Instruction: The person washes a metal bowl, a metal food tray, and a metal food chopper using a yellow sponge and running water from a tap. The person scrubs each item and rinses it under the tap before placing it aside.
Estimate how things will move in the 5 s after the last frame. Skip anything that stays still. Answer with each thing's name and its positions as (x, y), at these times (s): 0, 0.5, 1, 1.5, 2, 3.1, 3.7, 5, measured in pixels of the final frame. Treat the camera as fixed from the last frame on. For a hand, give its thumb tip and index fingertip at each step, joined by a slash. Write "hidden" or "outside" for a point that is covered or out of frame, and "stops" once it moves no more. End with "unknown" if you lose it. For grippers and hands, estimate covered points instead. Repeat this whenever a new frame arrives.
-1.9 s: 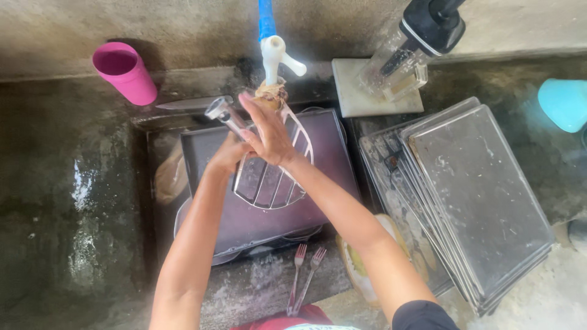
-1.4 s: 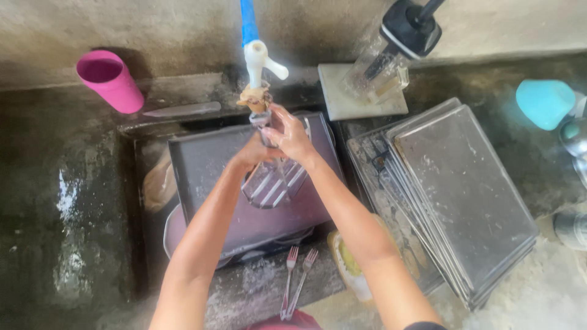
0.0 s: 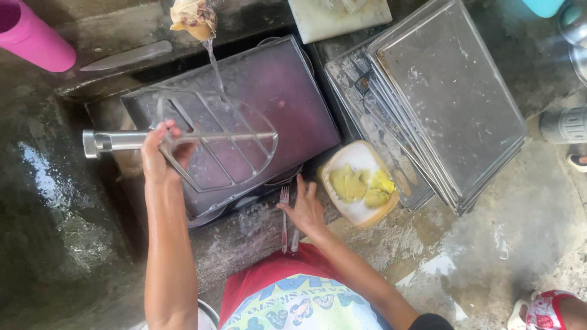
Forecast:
metal mixer paddle: (197, 139) (175, 149) (213, 109) (233, 96) (236, 86) (201, 87) (261, 79) (237, 70)
pair of metal forks: (290, 223) (288, 180) (223, 99) (224, 91) (197, 59) (166, 13) (229, 66) (232, 77)
left hand: (161, 125)/(169, 124) (145, 136)/(152, 133) (186, 90)/(195, 83) (219, 77)/(216, 71) (215, 73)/(215, 67) (174, 66)/(183, 63) (239, 63)/(240, 56) (225, 51)/(231, 51)
right hand: (280, 207)/(298, 176) (283, 147)/(285, 132) (192, 34)/(188, 42) (187, 30)/(181, 26) (182, 34)/(174, 10) (185, 32)/(171, 28) (235, 73)/(240, 81) outside

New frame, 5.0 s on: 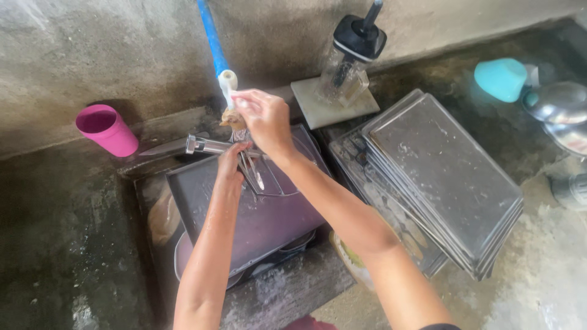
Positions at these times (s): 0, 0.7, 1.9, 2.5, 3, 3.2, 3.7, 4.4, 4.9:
metal mixer paddle: (252, 156) (328, 170) (543, 155) (555, 97) (557, 74) (571, 70) (549, 92) (509, 112) (519, 108)
pair of metal forks: (249, 160) (305, 163) (542, 147) (533, 97) (493, 95) (480, 98) (468, 99) stops
left hand: (244, 143)/(248, 143) (320, 160)/(318, 155) (549, 146)/(539, 142) (561, 105)/(557, 98) (558, 90)/(560, 75) (569, 83)/(577, 72) (561, 101)/(563, 99) (527, 125)/(526, 117) (528, 124)/(523, 117)
right hand: (236, 104)/(229, 97) (334, 194)/(335, 179) (555, 158)/(558, 153) (553, 100)/(551, 92) (502, 93)/(496, 89) (496, 93)/(495, 87) (581, 82)/(564, 83) (526, 117)/(521, 115) (535, 107)/(533, 99)

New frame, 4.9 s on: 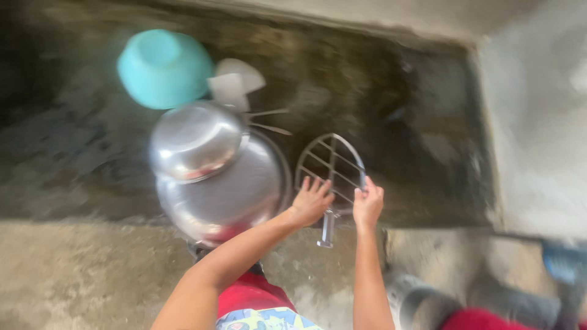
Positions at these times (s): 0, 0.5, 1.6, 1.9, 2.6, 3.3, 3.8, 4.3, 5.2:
left hand: (324, 209)/(330, 195) (73, 309)/(49, 287) outside outside outside outside outside outside outside
right hand: (356, 192)/(363, 179) (33, 318)/(5, 297) outside outside outside outside outside outside outside

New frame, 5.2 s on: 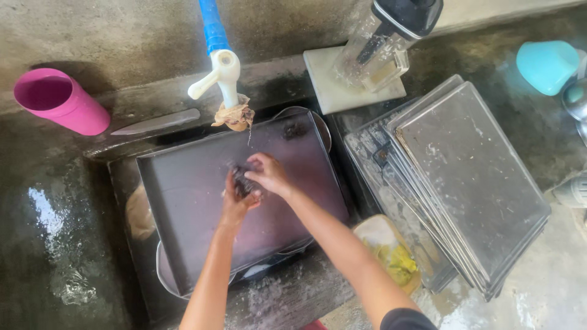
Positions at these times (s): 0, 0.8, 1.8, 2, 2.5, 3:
dark steel wool scrubber: (243, 181) (303, 176) (276, 220) (311, 182) (279, 178) (304, 123)
left hand: (252, 196)/(231, 174) (201, 227)/(181, 211) (176, 244)/(166, 232) (177, 244)/(167, 232) stops
right hand: (255, 161)/(259, 143) (297, 185)/(302, 170) (289, 227)/(273, 213) (308, 186)/(299, 177) (286, 193)/(273, 178) (292, 133)/(298, 130)

